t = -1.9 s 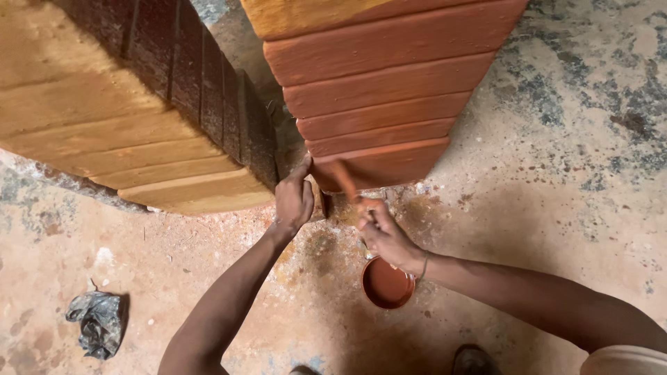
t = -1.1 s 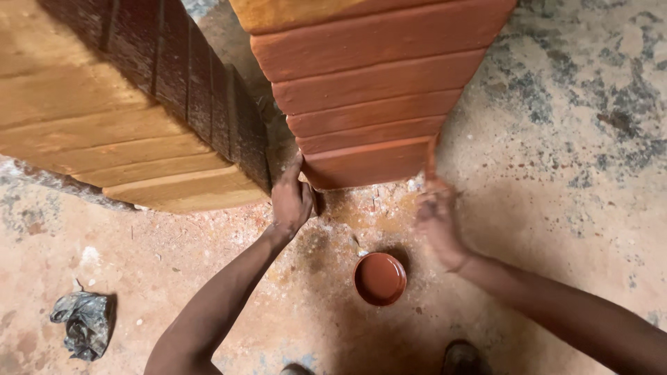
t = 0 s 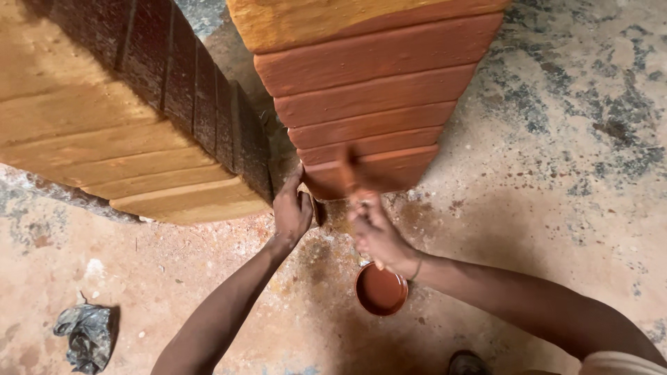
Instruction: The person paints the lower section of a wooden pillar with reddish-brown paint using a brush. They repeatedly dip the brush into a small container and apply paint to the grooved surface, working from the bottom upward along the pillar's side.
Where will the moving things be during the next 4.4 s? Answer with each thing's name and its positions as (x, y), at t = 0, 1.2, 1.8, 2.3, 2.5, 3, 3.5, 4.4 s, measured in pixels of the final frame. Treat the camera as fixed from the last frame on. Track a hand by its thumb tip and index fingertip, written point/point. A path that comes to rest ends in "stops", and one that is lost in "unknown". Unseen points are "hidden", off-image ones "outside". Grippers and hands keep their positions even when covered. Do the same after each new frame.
wide paintbrush with wooden handle: (353, 187) (376, 178) (415, 182) (422, 196) (423, 200) (442, 169) (407, 198) (395, 206)
right hand: (355, 219)/(356, 195) (386, 222)/(384, 189) (421, 217)/(418, 187) (423, 226)/(426, 203) (425, 225)/(423, 203) (439, 207)/(448, 180) (411, 227)/(409, 204) (399, 232)/(395, 212)

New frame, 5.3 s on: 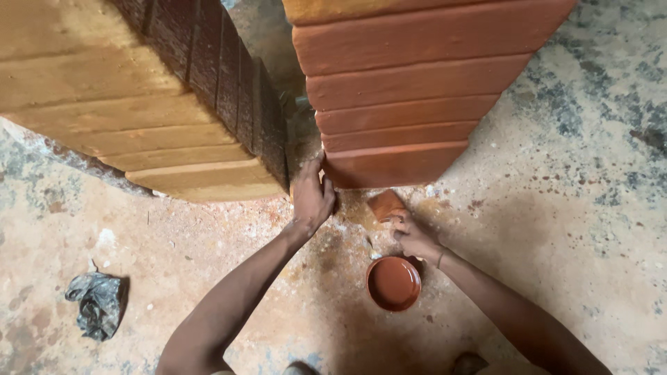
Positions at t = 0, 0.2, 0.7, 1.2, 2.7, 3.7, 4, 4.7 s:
wide paintbrush with wooden handle: (391, 210) (391, 184) (367, 169) (368, 187) (468, 157) (366, 150) (359, 181) (356, 201)
right hand: (393, 232)/(393, 214) (396, 206)/(394, 181) (372, 208)/(372, 173) (378, 209)/(372, 185) (458, 196)/(474, 161) (366, 199)/(372, 153) (367, 215)/(361, 182) (365, 234)/(363, 198)

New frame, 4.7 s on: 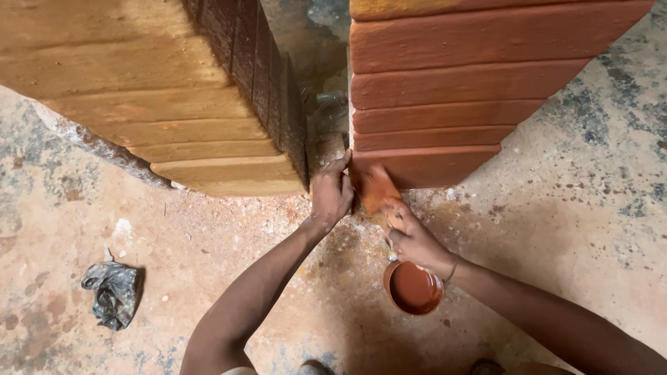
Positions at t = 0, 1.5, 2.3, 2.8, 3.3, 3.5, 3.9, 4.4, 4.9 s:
wide paintbrush with wooden handle: (381, 200) (597, 94) (411, 184) (535, 183) (426, 181) (398, 177) (577, 172) (403, 170) (571, 161)
left hand: (340, 176)/(348, 150) (346, 171)/(343, 148) (350, 168)/(344, 151) (359, 167)/(340, 127) (349, 149)/(343, 118) (346, 136)/(345, 111) (370, 135)/(339, 106) (372, 156)/(347, 108) (372, 153)/(347, 109)
right hand: (390, 233)/(388, 196) (568, 196)/(592, 116) (426, 226)/(423, 193) (523, 211)/(531, 187) (419, 213)/(422, 189) (412, 214)/(410, 187) (564, 191)/(578, 171) (413, 210)/(414, 178) (550, 181)/(569, 152)

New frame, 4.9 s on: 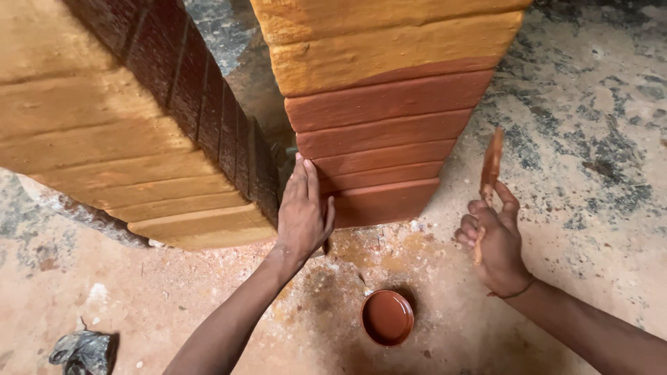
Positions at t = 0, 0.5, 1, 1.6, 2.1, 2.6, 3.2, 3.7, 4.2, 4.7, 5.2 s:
wide paintbrush with wooden handle: (488, 187) (357, 186) (479, 179) (436, 157) (387, 151) (483, 149) (345, 155) (514, 146) (384, 154) (527, 187) (417, 323)
left hand: (328, 196)/(302, 161) (326, 196)/(301, 161) (326, 199)/(303, 163) (327, 197)/(302, 163) (327, 198)/(303, 163) (326, 197)/(304, 163) (328, 198)/(304, 161) (324, 196)/(304, 164) (325, 195)/(304, 162) (327, 197)/(307, 160) (365, 267)/(359, 224)
right hand: (475, 205)/(486, 180) (371, 226)/(370, 194) (476, 203)/(485, 178) (421, 188)/(432, 160) (397, 186)/(394, 151) (477, 178)/(487, 154) (368, 190)/(358, 156) (512, 179)/(517, 152) (401, 190)/(396, 160) (523, 231)/(529, 186) (459, 333)/(421, 320)

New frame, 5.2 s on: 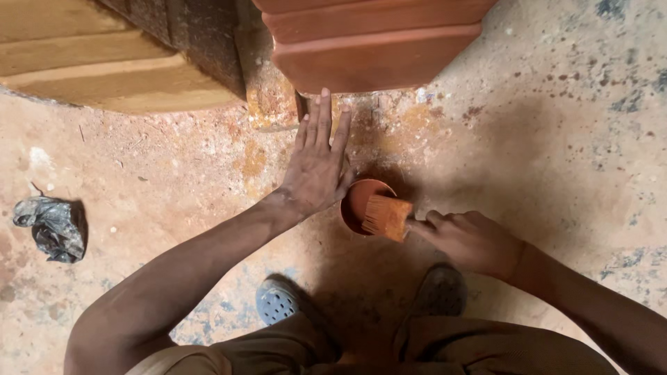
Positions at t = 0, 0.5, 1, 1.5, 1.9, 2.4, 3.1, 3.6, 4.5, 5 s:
wide paintbrush with wooden handle: (401, 221) (382, 218) (407, 217) (404, 215) (390, 48) outside outside outside (591, 43) (272, 83)
left hand: (347, 159)/(343, 103) (359, 163)/(348, 106) (315, 140)/(288, 83) (276, 101)/(216, 32) outside unknown
right hand: (447, 234)/(407, 217) (423, 233)/(391, 214) (446, 244)/(429, 224) (442, 242)/(426, 219) (456, 134)/(420, 59) (517, 110)/(560, 28) (474, 82)/(464, 2) (438, 98)/outside (536, 112)/(568, 60) (298, 153)/(290, 93)

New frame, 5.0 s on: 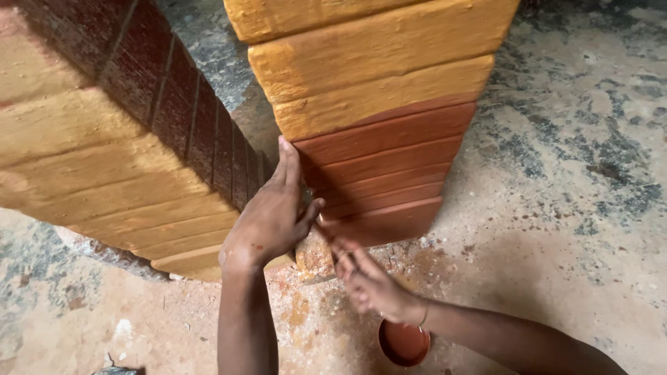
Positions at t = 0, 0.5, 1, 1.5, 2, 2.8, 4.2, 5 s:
wide paintbrush with wooden handle: (326, 235) (498, 212) (326, 257) (465, 225) (333, 260) (423, 219) (364, 213) (326, 237)
left hand: (323, 200)/(285, 140) (308, 196)/(282, 135) (304, 196)/(284, 138) (299, 196)/(283, 135) (300, 197)/(284, 136) (303, 193)/(286, 136) stops
right hand: (344, 276)/(336, 240) (493, 245)/(501, 220) (341, 292)/(333, 252) (462, 257)/(467, 230) (349, 288)/(341, 261) (417, 249)/(420, 228) (376, 248)/(372, 218) (324, 271)/(323, 221)

